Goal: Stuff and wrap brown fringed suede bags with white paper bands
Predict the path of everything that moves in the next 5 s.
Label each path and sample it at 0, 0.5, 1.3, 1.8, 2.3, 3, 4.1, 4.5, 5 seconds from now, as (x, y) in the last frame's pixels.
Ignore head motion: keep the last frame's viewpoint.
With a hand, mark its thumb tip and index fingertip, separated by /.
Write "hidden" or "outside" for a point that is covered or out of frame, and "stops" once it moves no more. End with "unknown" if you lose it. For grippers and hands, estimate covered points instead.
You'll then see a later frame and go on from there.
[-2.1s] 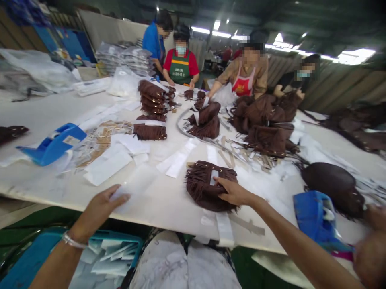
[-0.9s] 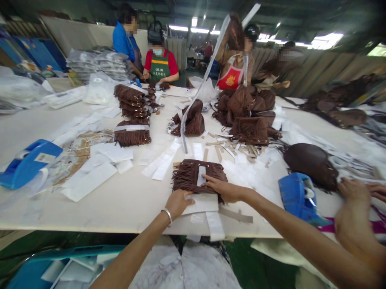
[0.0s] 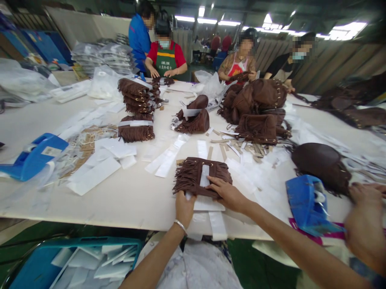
white foam pad: (206, 203) (205, 203) (198, 201) (205, 209) (204, 209) (203, 208) hidden hidden hidden
left hand: (196, 195)/(190, 187) (191, 198)/(187, 185) (179, 202)/(180, 194) (202, 207)/(206, 194) (203, 207)/(207, 195) (200, 203)/(207, 195) (168, 194)/(171, 187) (174, 189)/(176, 189) (185, 198)/(190, 187)
right hand: (218, 201)/(206, 189) (217, 201)/(207, 189) (211, 207)/(207, 191) (214, 210)/(207, 192) (215, 208)/(209, 193) (215, 206)/(210, 193) (194, 177)/(191, 171) (195, 176)/(192, 172) (197, 175)/(194, 171)

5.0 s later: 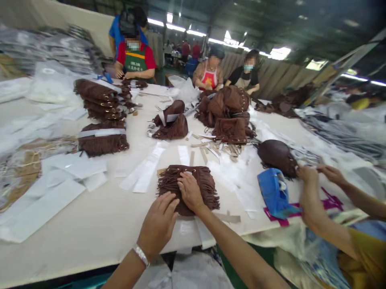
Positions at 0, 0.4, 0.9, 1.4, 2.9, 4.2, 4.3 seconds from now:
brown fringed suede bag: (188, 189) (191, 191) (193, 191) (193, 192) (196, 189) (201, 191) (202, 191)
left hand: (173, 214)/(177, 200) (170, 207)/(168, 211) (167, 209)/(163, 217) (155, 205)/(155, 201) (193, 215)/(197, 210) (206, 210)/(200, 208) (206, 210)/(200, 208)
right hand: (182, 185)/(179, 181) (183, 184)/(179, 181) (182, 185)/(180, 182) (182, 186)/(180, 182) (184, 185)/(181, 182) (229, 185)/(223, 181) (232, 189)/(227, 184)

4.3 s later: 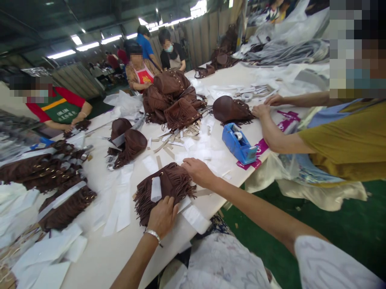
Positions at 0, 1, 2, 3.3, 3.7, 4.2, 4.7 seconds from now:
left hand: (178, 204)/(175, 206) (175, 203)/(173, 206) (172, 204)/(170, 209) (171, 209)/(171, 210) (169, 212)/(170, 212) (164, 215)/(176, 199) (166, 215)/(176, 196)
right hand: (188, 172)/(182, 171) (178, 165)/(177, 165) (192, 192)/(189, 188) (191, 193)/(189, 189) (192, 194)/(187, 192) stops

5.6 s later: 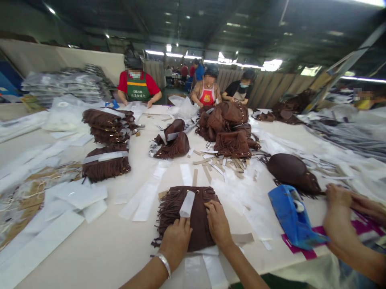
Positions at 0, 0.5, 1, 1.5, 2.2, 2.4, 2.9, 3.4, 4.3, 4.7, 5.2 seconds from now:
brown fringed suede bag: (190, 218) (190, 217) (189, 215) (184, 212) (184, 215) (183, 214) (184, 216) (185, 217) (188, 215) stops
left hand: (188, 229)/(190, 216) (188, 228)/(188, 204) (192, 226)/(186, 202) (189, 225)/(182, 201) (189, 225)/(186, 211) (189, 226)/(187, 208) (189, 228)/(187, 209) (186, 230)/(187, 208) (190, 231)/(184, 204) (190, 231)/(185, 204) (190, 231)/(189, 205)
right hand: (212, 212)/(205, 205) (200, 203)/(196, 191) (201, 197)/(194, 189) (168, 190)/(173, 191) (174, 180)/(177, 184) (192, 192)/(191, 185) (188, 207)/(186, 190) (193, 212)/(187, 207) (197, 207)/(190, 201) (194, 214)/(189, 202) (207, 178)/(203, 182)

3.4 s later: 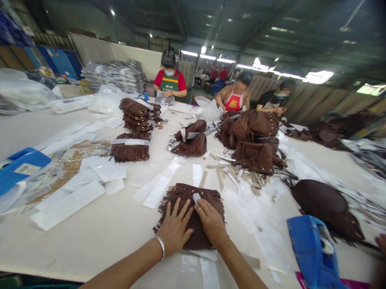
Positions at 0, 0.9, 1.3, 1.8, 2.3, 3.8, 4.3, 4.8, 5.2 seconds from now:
brown fringed suede bag: (192, 216) (195, 215) (197, 216) (198, 217) (197, 217) (199, 202) (198, 199) (197, 202) (198, 197)
right hand: (200, 214)/(195, 208) (206, 210)/(199, 202) (201, 216)/(199, 203) (221, 185)/(216, 187) (220, 197)/(219, 197) (219, 200)/(219, 188) (221, 203)/(219, 197) (226, 200)/(220, 196) (225, 191)/(219, 192)

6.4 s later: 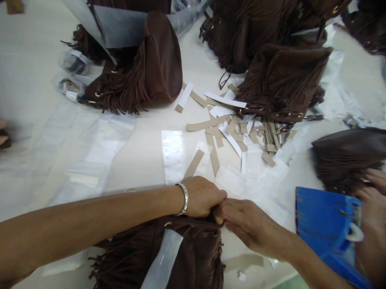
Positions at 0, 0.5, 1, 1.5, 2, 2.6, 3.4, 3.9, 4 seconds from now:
brown fringed suede bag: (164, 253) (163, 258) (169, 248) (166, 253) (168, 257) (172, 260) (169, 262) outside outside
left hand: (216, 209)/(216, 204) (212, 212)/(217, 204) (193, 202)/(193, 202) (190, 213)/(191, 211) (189, 212)/(189, 210) (192, 222)/(191, 213) (189, 217)/(193, 217) (171, 224)/(172, 214) (162, 237)/(162, 223)
right hand: (225, 223)/(222, 229) (220, 229)/(215, 231) (225, 228)/(221, 236) (223, 237)/(221, 237) (226, 238)/(231, 243) (222, 243)/(223, 233) (218, 251)/(225, 242) (211, 242)/(210, 221) (212, 244)/(211, 219)

